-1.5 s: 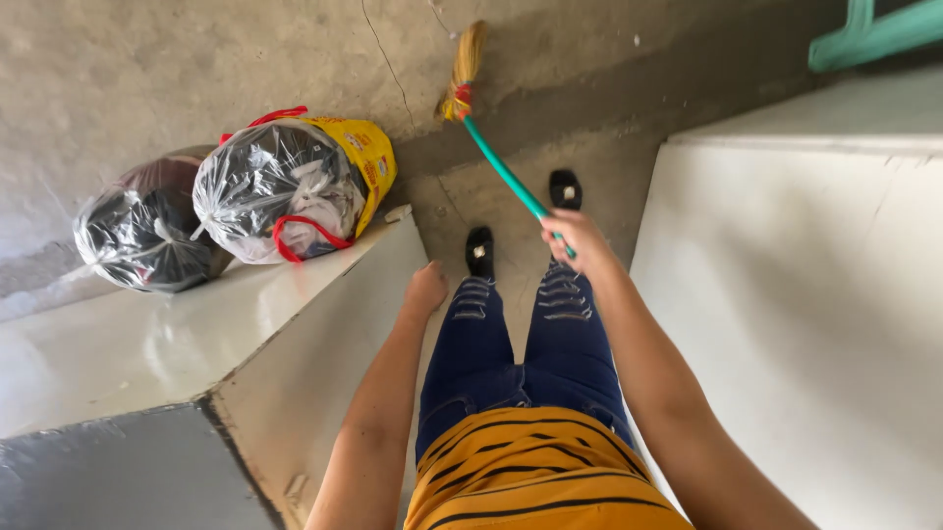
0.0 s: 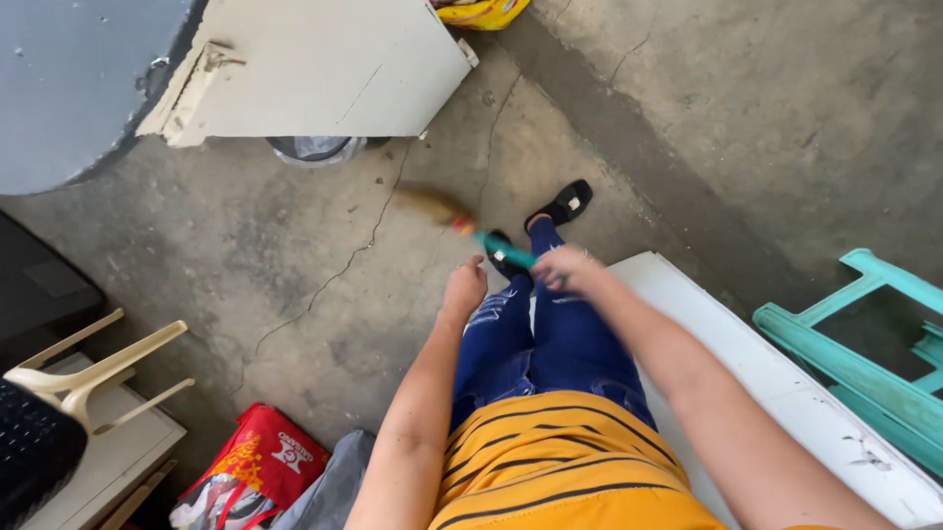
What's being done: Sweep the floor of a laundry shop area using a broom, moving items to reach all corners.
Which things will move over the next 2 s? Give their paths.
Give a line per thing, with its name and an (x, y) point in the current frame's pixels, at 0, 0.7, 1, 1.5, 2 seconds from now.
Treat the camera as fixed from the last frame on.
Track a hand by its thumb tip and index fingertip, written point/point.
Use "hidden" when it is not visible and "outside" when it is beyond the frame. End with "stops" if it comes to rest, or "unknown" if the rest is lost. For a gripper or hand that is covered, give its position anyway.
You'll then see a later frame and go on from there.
straw broom with teal handle: (477, 233) (617, 157) (764, 114) (794, 264) outside
left hand: (483, 271)/(483, 260) (582, 177)/(585, 163) (628, 195)/(624, 187) (694, 79)/(689, 75) (685, 24)/(682, 22)
right hand: (537, 271)/(535, 264) (647, 229)/(643, 224) (713, 270)/(727, 251) (718, 271)/(710, 276) (776, 120)/(754, 117)

